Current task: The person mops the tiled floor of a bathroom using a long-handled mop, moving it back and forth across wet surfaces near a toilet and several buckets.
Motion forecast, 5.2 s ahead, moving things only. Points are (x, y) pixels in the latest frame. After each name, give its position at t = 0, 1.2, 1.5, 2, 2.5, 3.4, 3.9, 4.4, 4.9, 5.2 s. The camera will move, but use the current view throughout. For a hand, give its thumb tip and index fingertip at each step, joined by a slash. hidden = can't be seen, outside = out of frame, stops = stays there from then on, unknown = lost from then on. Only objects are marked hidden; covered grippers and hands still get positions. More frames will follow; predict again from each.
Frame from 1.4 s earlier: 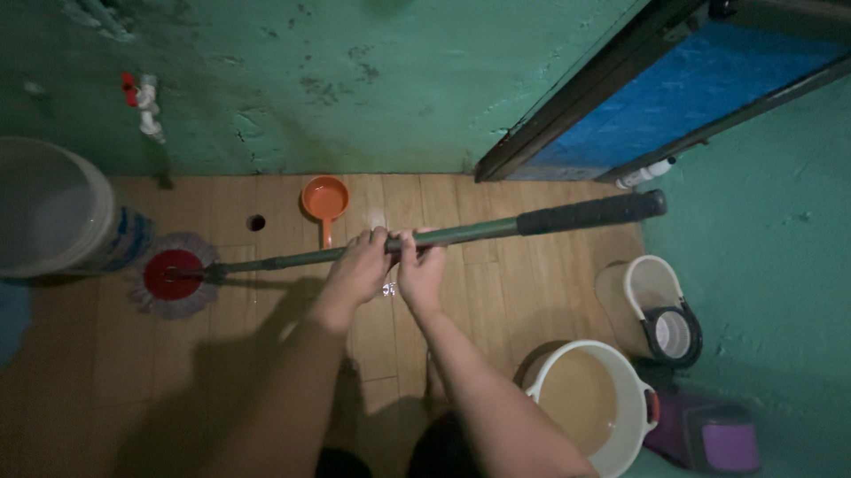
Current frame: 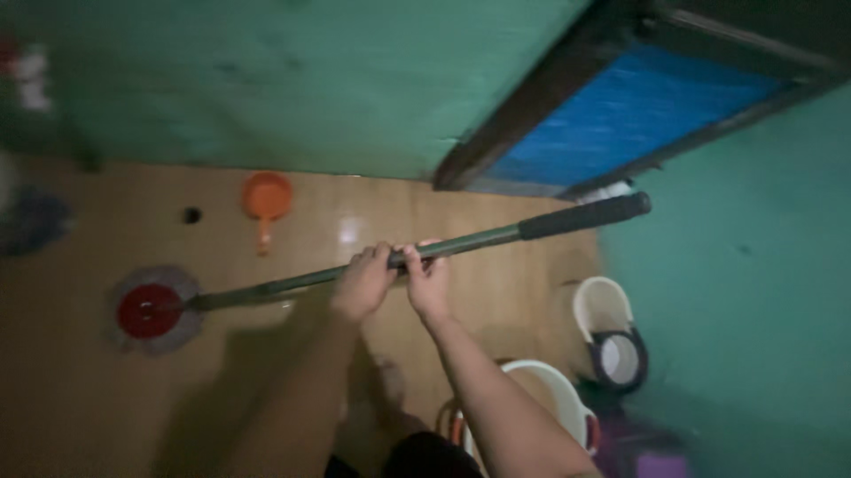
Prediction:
long-handled spin mop with red and grey head: (396, 259) (246, 268) (413, 242) (504, 257) (310, 185) (123, 195) (348, 106) (245, 146) (46, 271) outside
left hand: (394, 273)/(385, 255) (250, 282)/(237, 263) (414, 256)/(404, 238) (504, 269)/(495, 251) (307, 195)/(295, 174) (128, 212)/(99, 182) (333, 106)/(335, 107) (234, 152)/(236, 143) (55, 275)/(47, 262) outside
right hand: (409, 250)/(417, 247) (259, 265)/(268, 255) (432, 236)/(437, 229) (525, 253)/(530, 246) (325, 184)/(331, 180) (135, 194)/(145, 186) (361, 95)/(365, 90) (254, 143)/(261, 137) (45, 274)/(61, 257) outside

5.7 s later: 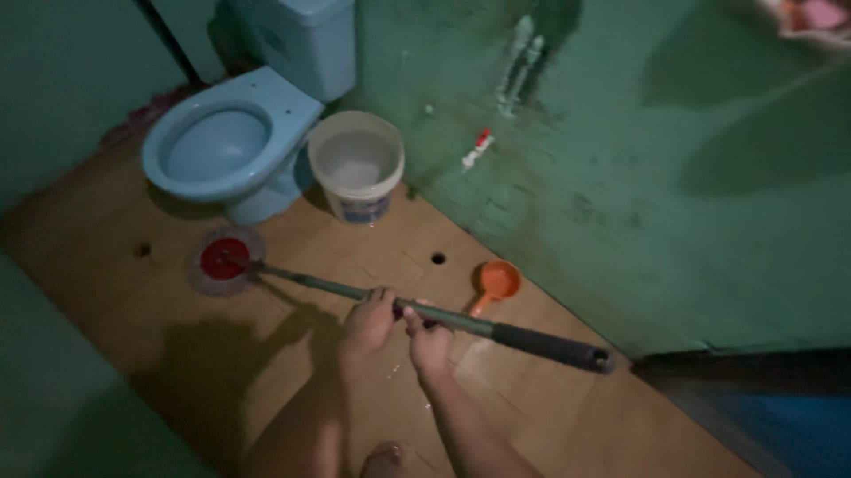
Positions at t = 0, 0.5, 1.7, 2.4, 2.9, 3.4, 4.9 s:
long-handled spin mop with red and grey head: (399, 307) (586, 336) (327, 312) (327, 295) (564, 205) (816, 218) (558, 389)
left hand: (399, 311)/(394, 297) (564, 334)/(564, 316) (328, 319)/(326, 312) (322, 313)/(317, 288) (516, 228)/(534, 190) (768, 210)/(774, 203) (516, 391)/(528, 362)
right hand: (409, 313)/(415, 305) (610, 337)/(606, 338) (340, 314)/(353, 307) (342, 292)/(348, 289) (607, 202)/(604, 204) outside (609, 415)/(606, 409)

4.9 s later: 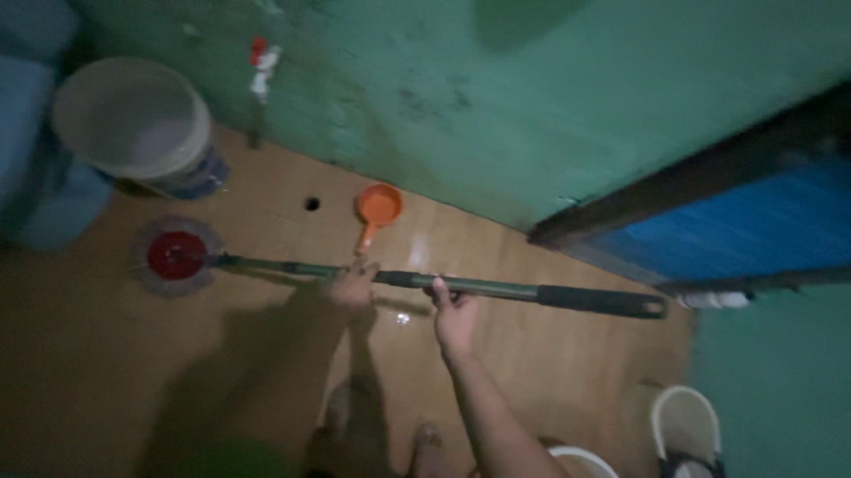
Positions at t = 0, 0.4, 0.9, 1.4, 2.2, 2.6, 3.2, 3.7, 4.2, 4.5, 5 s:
long-handled spin mop with red and grey head: (399, 279) (610, 348) (714, 402) (584, 357) (476, 319) (602, 337) outside outside outside outside outside
left hand: (371, 298)/(375, 267) (541, 347)/(545, 325) (634, 380)/(635, 372) (535, 357)/(531, 349) (464, 310)/(468, 316) (575, 342)/(588, 331) outside outside outside outside outside
right hand: (437, 282)/(438, 277) (685, 360)/(683, 356) (784, 408)/(774, 406) (626, 354)/(622, 353) (488, 320)/(498, 313) (624, 339)/(637, 335) outside outside outside outside outside

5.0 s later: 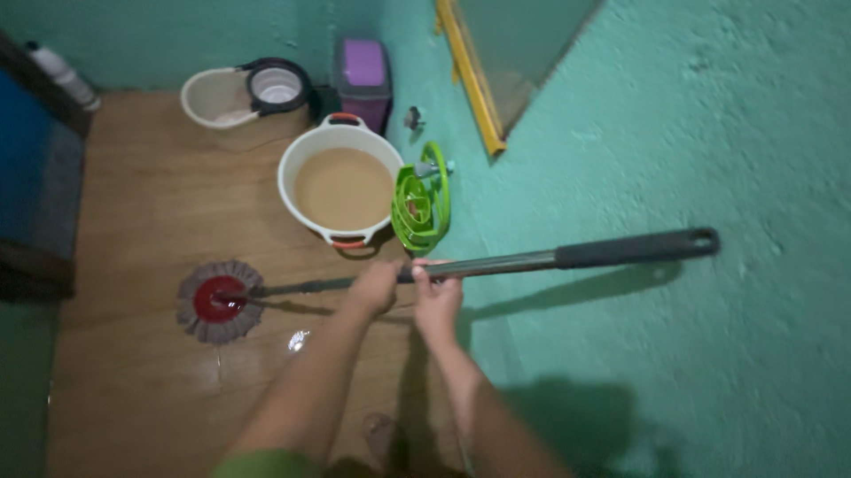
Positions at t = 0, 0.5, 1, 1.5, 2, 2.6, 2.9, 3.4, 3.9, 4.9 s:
long-handled spin mop with red and grey head: (406, 274) (291, 290) (326, 308) outside outside (380, 341) (373, 323) outside outside (336, 358)
left hand: (391, 283)/(399, 273) (284, 293)/(294, 286) (306, 310)/(329, 305) (443, 468)/(454, 463) (443, 473)/(462, 474) (374, 357)/(385, 330) (364, 337)/(372, 311) outside/(436, 467) outside (333, 373)/(336, 353)
right hand: (417, 269)/(429, 263) (298, 293)/(316, 284) (336, 315)/(346, 311) outside outside (383, 356)/(391, 360) (374, 332)/(383, 332) outside outside (345, 365)/(354, 364)

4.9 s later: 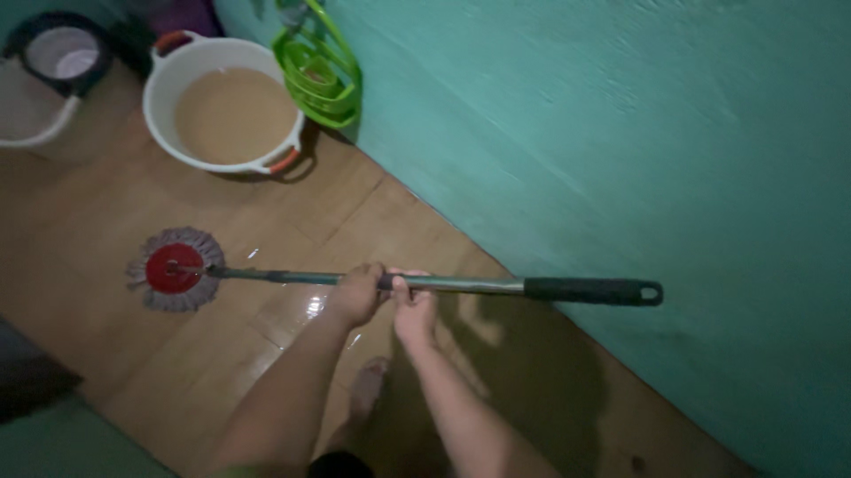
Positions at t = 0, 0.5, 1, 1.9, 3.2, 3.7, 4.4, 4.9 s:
long-handled spin mop with red and grey head: (386, 281) (427, 281) (526, 284) (363, 340) (528, 258) (425, 318) (350, 339) (526, 336)
left hand: (393, 293)/(382, 278) (425, 291)/(420, 276) (528, 298)/(511, 284) (372, 351)/(360, 345) (517, 262)/(513, 259) (409, 324)/(411, 320) (319, 364)/(299, 347) (479, 328)/(454, 322)
right hand: (397, 281)/(403, 275) (441, 278)/(437, 276) (542, 269)/(553, 267) (365, 326)/(370, 321) (514, 257)/(520, 251) (412, 324)/(415, 318) (334, 351)/(342, 343) (526, 337)/(537, 331)

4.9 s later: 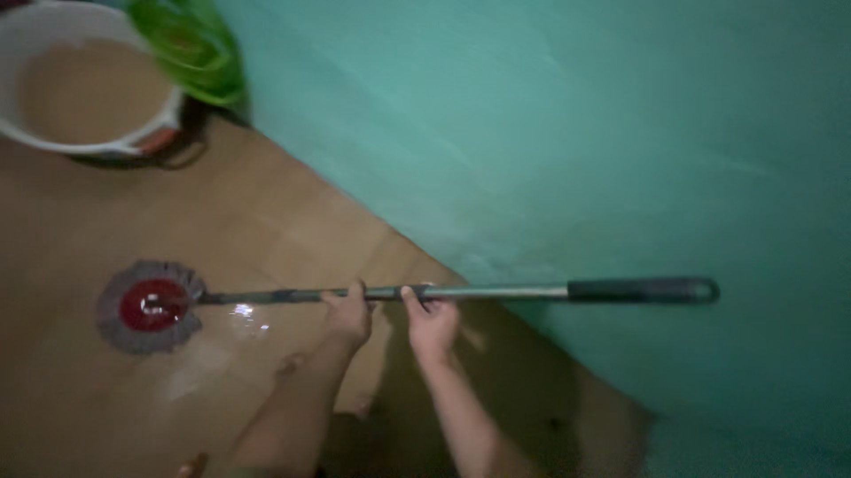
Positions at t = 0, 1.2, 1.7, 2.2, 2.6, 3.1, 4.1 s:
long-handled spin mop with red and grey head: (412, 292) (317, 272) (287, 244) (450, 311) (582, 430) (586, 406) (399, 236)
left hand: (365, 288)/(342, 285) (301, 272)/(290, 257) (269, 247)/(264, 235) (394, 301)/(409, 291) (524, 394)/(533, 385) (519, 370)/(527, 366) (364, 236)/(363, 208)
right hand: (407, 290)/(420, 285) (317, 279)/(331, 275) (293, 247)/(301, 243) (459, 304)/(461, 301) (603, 430)/(603, 428) (598, 406)/(600, 408) (398, 224)/(404, 223)

